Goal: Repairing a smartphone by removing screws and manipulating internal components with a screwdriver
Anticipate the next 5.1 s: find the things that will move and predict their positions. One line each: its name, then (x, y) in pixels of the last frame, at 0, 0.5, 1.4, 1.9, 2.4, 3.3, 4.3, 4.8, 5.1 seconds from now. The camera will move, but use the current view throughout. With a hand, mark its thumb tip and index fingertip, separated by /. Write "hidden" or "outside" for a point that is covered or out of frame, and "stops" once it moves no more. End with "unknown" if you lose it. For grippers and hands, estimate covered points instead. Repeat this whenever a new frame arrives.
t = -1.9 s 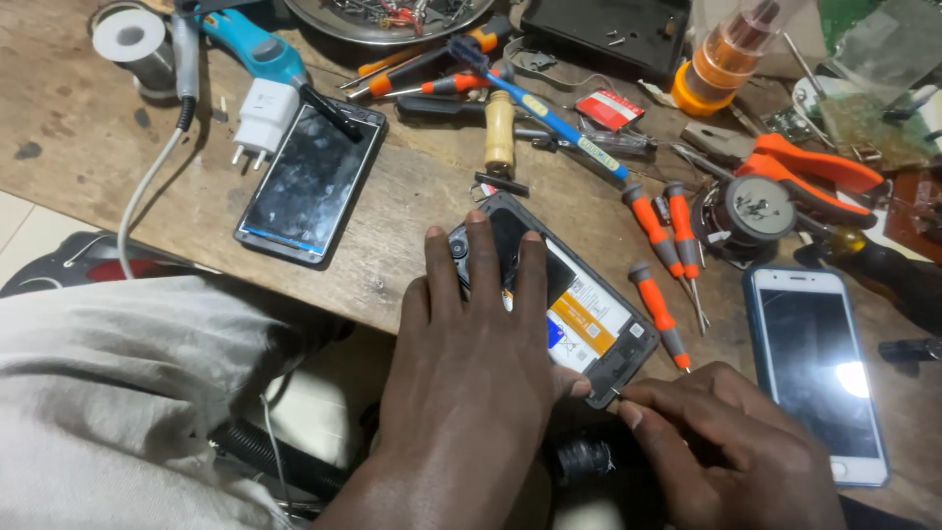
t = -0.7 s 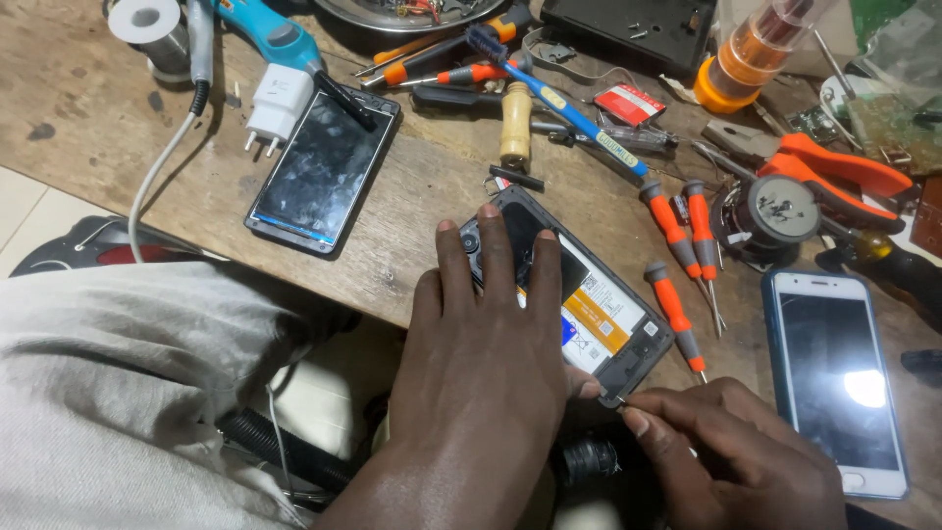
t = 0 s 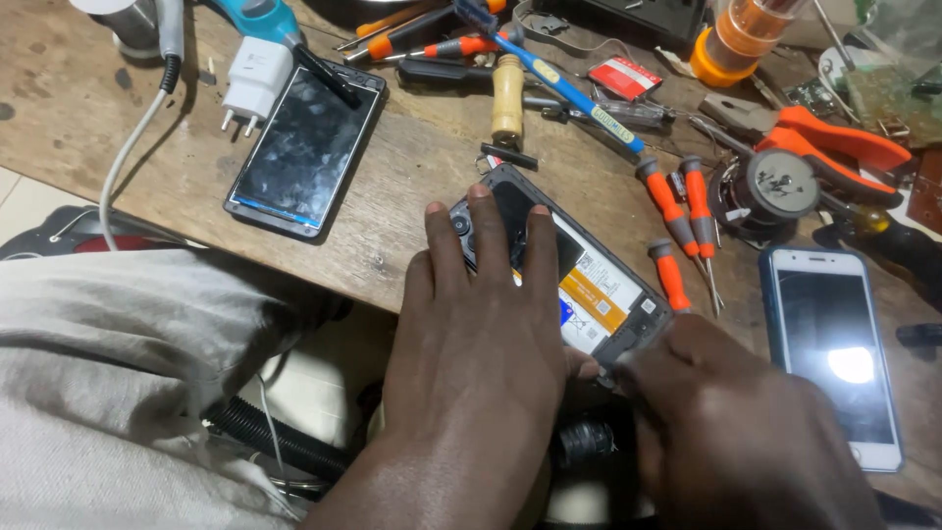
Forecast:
opened smartphone with exposed battery: (564, 275) (564, 275) (572, 277) (587, 261) stops
orange and grey precision screwdriver: (456, 47) (456, 47) (456, 47) (456, 47) (456, 47) (466, 39) (632, 216) (811, 297) (839, 293)
left hand: (587, 368)/(535, 209) (593, 368)/(535, 210) (609, 389)/(568, 215) (569, 315)/(612, 166) (427, 103)/(431, 102) (452, 35)/(452, 50) (610, 188)/(607, 222) (789, 191)/(802, 191) (798, 185)/(803, 198)
right hand: (623, 414)/(641, 394) (640, 391)/(630, 380) (722, 277)/(723, 259) (767, 264)/(766, 255) (804, 252)/(794, 245) (755, 260)/(753, 253) (732, 302)/(819, 182) (815, 305)/(797, 269) (822, 318)/(786, 290)

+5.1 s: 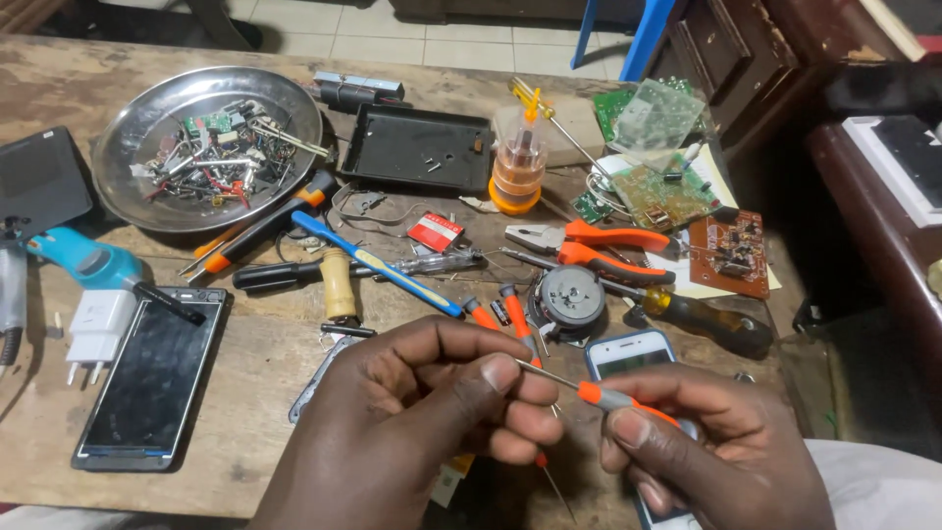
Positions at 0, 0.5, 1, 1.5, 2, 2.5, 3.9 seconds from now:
opened smartphone with exposed battery: (395, 424) (395, 424) (395, 424) (401, 445) (401, 444) (402, 441) (402, 435)
orange and grey precision screwdriver: (618, 402) (605, 476) (630, 478) (617, 442) (595, 467) (639, 448) (682, 462)
left hand: (507, 366)/(527, 364) (343, 385)/(349, 399) outside (481, 519)/(351, 384) (487, 524)/(354, 384) (485, 517)/(352, 382) (490, 526)/(356, 383)
right hand: (616, 425)/(596, 397) (564, 487)/(534, 430) (571, 528)/(546, 476) (554, 475)/(532, 446) (530, 489)/(512, 466) (601, 461)/(549, 451) (623, 461)/(580, 443)

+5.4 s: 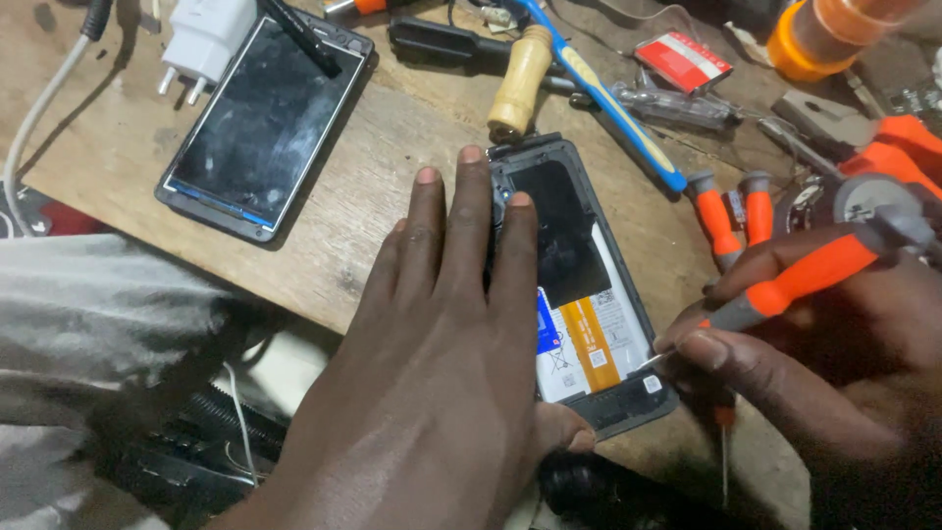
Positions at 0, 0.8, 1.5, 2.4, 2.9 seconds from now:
orange and grey precision screwdriver: (787, 287) (731, 288) (647, 251) stops
left hand: (592, 442)/(518, 197) (582, 452)/(525, 197) (581, 450)/(522, 195) (572, 461)/(529, 197) (564, 454)/(528, 205)
right hand: (696, 335)/(722, 300) (656, 342)/(671, 321) (620, 323)/(682, 346) stops

